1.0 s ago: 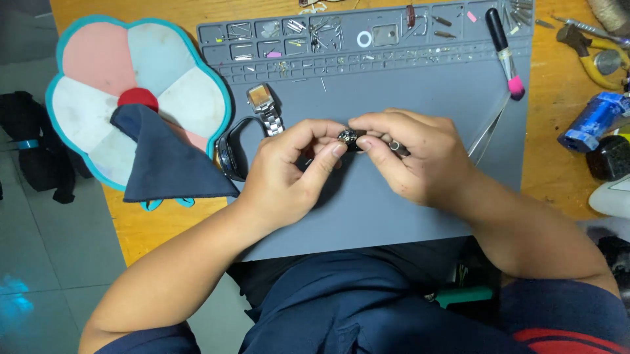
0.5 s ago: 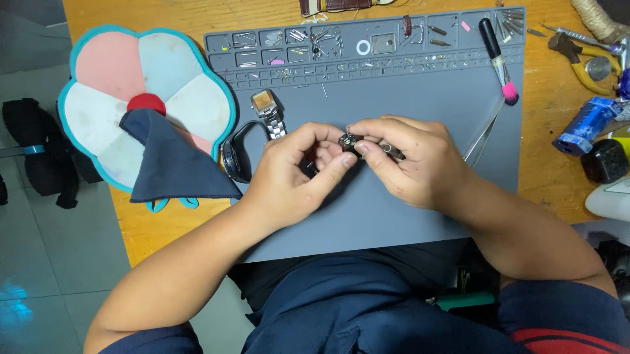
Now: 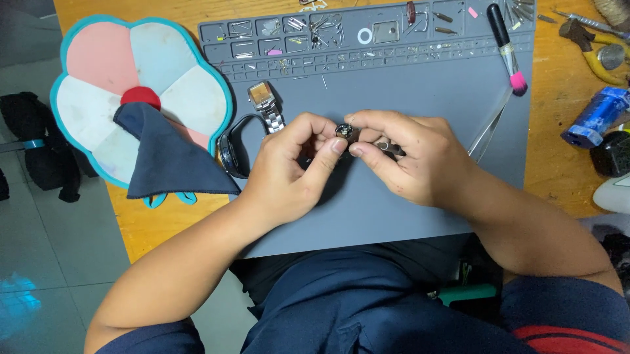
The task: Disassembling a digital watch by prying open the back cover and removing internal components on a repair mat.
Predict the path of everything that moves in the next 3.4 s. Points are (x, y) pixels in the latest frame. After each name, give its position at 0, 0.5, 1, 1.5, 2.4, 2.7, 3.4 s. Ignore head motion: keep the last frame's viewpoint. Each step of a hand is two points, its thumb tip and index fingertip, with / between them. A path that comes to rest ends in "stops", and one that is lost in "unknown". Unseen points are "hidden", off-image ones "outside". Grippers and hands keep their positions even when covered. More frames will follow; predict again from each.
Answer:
small dark oval watch case: (344, 131) (355, 140) (356, 139) (359, 125) (358, 143) (357, 153) (369, 85)
black watch strap: (306, 157) (311, 164) (310, 163) (313, 165) (324, 155) (323, 149) (327, 153)
black metal-tipped pry tool: (392, 148) (392, 147) (384, 155) (396, 147) (402, 145) (402, 150) (407, 84)
left hand: (339, 143)/(336, 144) (347, 152)/(344, 149) (343, 150)/(345, 143) (348, 150)/(349, 137) (338, 146)/(345, 138) (333, 141)/(337, 133) (337, 149)/(339, 147)
right hand: (357, 150)/(353, 119) (359, 143)/(354, 130) (357, 140)/(354, 127) (356, 128)/(367, 114) (360, 146)/(361, 140) (357, 156)/(361, 150) (409, 65)/(395, 52)

